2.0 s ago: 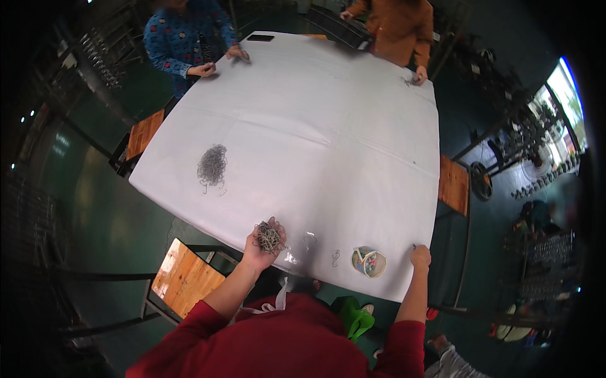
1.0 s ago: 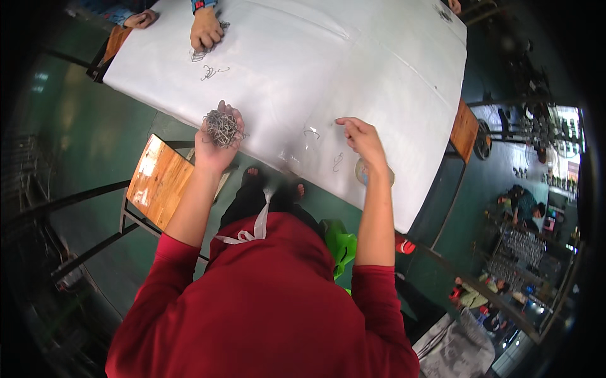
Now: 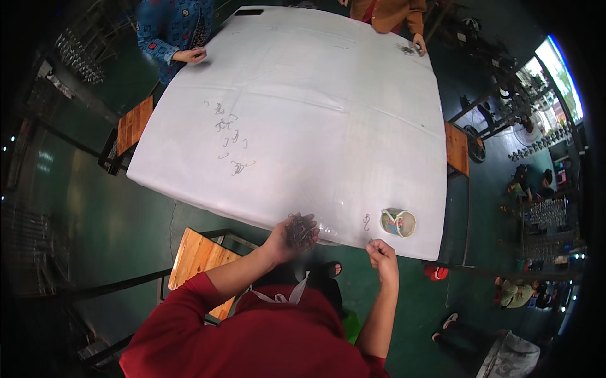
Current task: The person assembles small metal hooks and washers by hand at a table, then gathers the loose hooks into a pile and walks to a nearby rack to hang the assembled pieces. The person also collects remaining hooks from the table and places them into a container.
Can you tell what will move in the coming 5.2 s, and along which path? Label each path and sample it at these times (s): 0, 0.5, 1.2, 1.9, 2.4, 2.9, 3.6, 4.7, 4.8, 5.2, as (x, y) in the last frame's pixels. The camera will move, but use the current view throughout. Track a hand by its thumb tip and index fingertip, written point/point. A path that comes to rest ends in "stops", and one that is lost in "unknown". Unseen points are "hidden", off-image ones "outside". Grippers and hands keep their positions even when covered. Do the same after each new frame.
large bunch of metal hooks: (300, 232) (415, 282) (440, 282) (475, 302) (497, 310) (509, 313) (518, 331) (512, 353) (517, 349) (528, 332)
small bunch of metal hooks: hidden hidden hidden hidden (453, 367) hidden hidden hidden hidden (513, 362)
left hand: (297, 212)/(311, 216) (420, 268)/(427, 275) (446, 270)/(453, 276) (479, 295)/(480, 301) (501, 305)/(501, 310) (512, 308)/(512, 312) (520, 328)/(518, 332) (514, 350)/(514, 352) (519, 346)/(519, 348) (530, 328)/(530, 329)
right hand: (368, 246)/(370, 249) (442, 311)/(442, 314) (454, 335)/(453, 339) (458, 350)/(456, 351) (454, 367)/(452, 369) (486, 348)/(486, 350) (496, 365)/(496, 367) (504, 372)/(503, 372) (505, 369)/(504, 369) (513, 362)/(512, 363)

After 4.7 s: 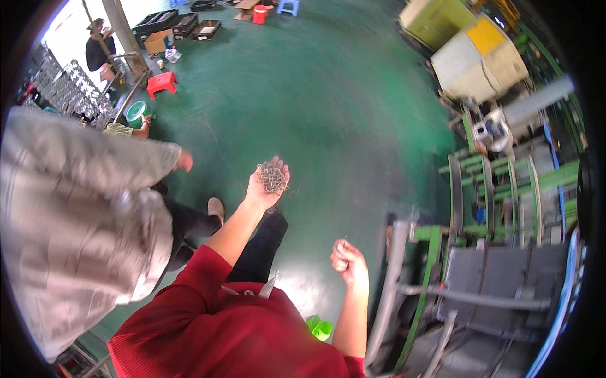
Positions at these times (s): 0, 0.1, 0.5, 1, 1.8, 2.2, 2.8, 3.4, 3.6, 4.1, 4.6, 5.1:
large bunch of metal hooks: (272, 177) (275, 131) (237, 68) (151, 76) (113, 73) (108, 84) hidden hidden hidden hidden hidden hidden
small bunch of metal hooks: hidden hidden (361, 105) (247, 51) (154, 32) (156, 27) (136, 40) (119, 54) (120, 58) (123, 62) (130, 59) (138, 53)
left hand: (262, 168)/(274, 161) (263, 121)/(275, 114) (225, 64)/(232, 57) (142, 80)/(143, 73) (108, 77)/(108, 73) (104, 89)/(103, 86) (90, 98)/(91, 100) (112, 56)/(114, 57) (110, 61)/(111, 62) (112, 72)/(113, 74) (112, 85)/(113, 88) (120, 70)/(121, 71)
right hand: (340, 247)/(340, 248) (344, 210)/(344, 212) (359, 106)/(361, 110) (237, 14)/(241, 14) (154, 31)/(155, 31) (154, 30)/(155, 29) (144, 38)/(146, 37) (116, 57)/(117, 57) (117, 59)/(116, 63) (119, 63)/(118, 68) (128, 60)/(128, 63) (135, 55)/(135, 58)

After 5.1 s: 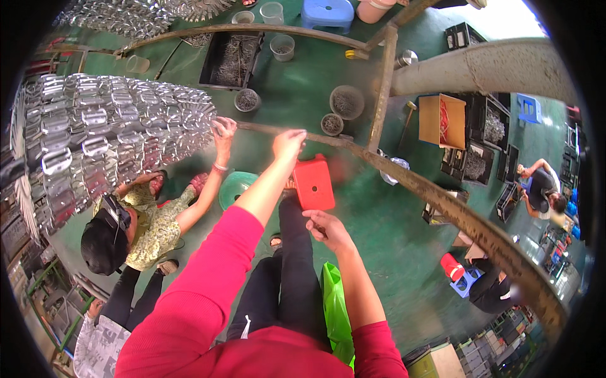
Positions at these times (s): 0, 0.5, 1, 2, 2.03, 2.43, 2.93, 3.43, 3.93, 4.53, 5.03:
small bunch of metal hooks: (315, 226) (329, 286) (378, 292) (399, 273) (399, 272) (409, 262) (473, 218) (503, 193) hidden hidden hidden
left hand: (305, 133)/(305, 132) (284, 192)/(284, 189) (306, 178)/(306, 177) (284, 172)/(284, 179) (284, 190)/(283, 197) (250, 229)/(249, 228) (362, 216)/(358, 214) (432, 224)/(427, 220) (438, 231)/(434, 229) (403, 227)/(400, 224) (361, 239)/(356, 235)
right hand: (314, 215)/(306, 213) (326, 273)/(319, 276) (377, 281)/(373, 288) (370, 257)/(362, 263) (370, 256)/(361, 262) (423, 249)/(414, 240) (484, 212)/(481, 203) (510, 187)/(507, 178) (514, 163)/(507, 160) (444, 265)/(440, 258) (421, 300)/(418, 294)

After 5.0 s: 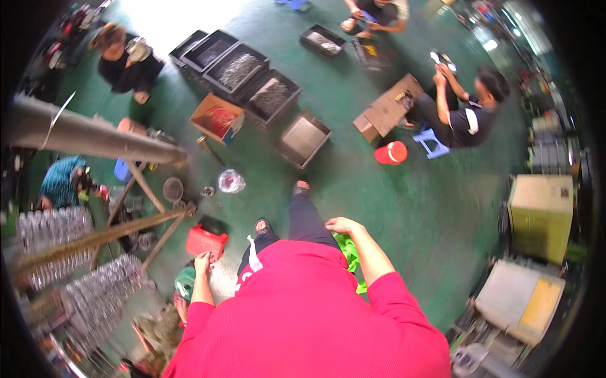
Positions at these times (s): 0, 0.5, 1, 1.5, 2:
left hand: (209, 252)/(210, 251) (289, 205)/(284, 201) (299, 294)/(297, 291) (353, 332)/(354, 329) outside
right hand: (328, 230)/(327, 226) (385, 213)/(382, 212) (357, 196)/(353, 195) (302, 288)/(297, 284) (275, 322)/(269, 318)

